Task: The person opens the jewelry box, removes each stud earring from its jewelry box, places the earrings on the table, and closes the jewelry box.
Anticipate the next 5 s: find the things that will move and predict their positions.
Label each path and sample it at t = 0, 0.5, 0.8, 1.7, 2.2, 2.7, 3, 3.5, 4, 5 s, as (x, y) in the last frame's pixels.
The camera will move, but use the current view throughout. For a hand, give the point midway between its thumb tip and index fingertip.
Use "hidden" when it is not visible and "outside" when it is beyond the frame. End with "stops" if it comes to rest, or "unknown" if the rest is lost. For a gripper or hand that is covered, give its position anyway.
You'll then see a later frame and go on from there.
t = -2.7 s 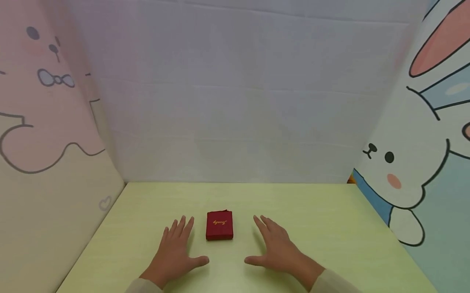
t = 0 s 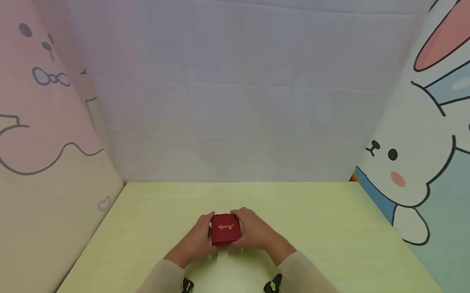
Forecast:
red jewelry box lid with gold lettering: (225, 229) (232, 238) (236, 247) (234, 259) stops
left hand: (215, 230) (221, 239) (224, 249) (224, 261) stops
right hand: (228, 229) (232, 238) (234, 248) (232, 259) stops

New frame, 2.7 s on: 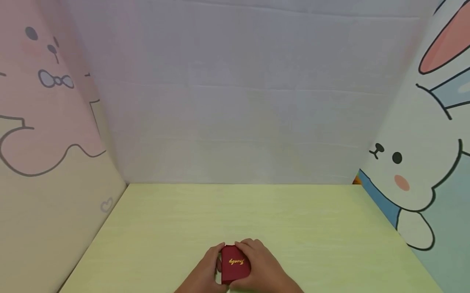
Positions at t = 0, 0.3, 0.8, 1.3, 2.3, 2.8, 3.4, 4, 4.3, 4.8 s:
red jewelry box lid with gold lettering: (236, 263) (236, 263) (236, 263) (235, 262) (236, 262) (236, 262) (236, 262) (236, 259) (236, 259) (240, 254)
right hand: (229, 264) (230, 263) (229, 263) (229, 262) (230, 262) (230, 262) (230, 263) (230, 258) (230, 259) (235, 253)

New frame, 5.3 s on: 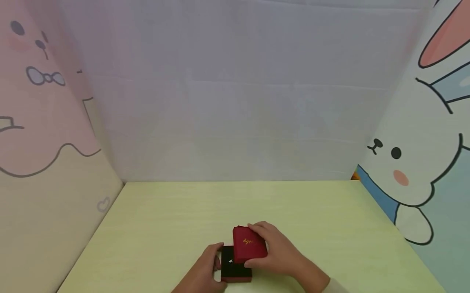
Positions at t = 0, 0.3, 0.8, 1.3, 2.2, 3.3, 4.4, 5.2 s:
red jewelry box lid with gold lettering: (249, 243) (257, 232) (272, 217) stops
right hand: (245, 243) (253, 232) (268, 218) (270, 215) (269, 216) (272, 216) (247, 241) (238, 255)

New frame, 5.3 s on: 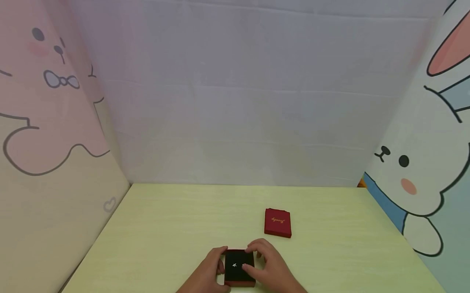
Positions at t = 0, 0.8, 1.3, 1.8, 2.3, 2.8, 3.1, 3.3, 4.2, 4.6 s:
right hand: (242, 259) (241, 263) (240, 267) (241, 268) (241, 267) (242, 266) (242, 266) (242, 265) (254, 256) (273, 251)

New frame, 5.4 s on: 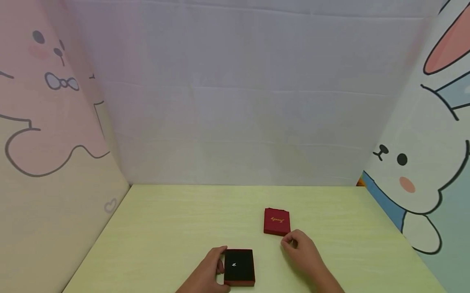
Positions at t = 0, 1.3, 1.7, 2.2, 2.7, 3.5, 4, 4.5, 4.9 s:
right hand: (282, 243) (280, 245) (265, 246) (240, 252) (232, 255) (228, 261) (227, 265) stops

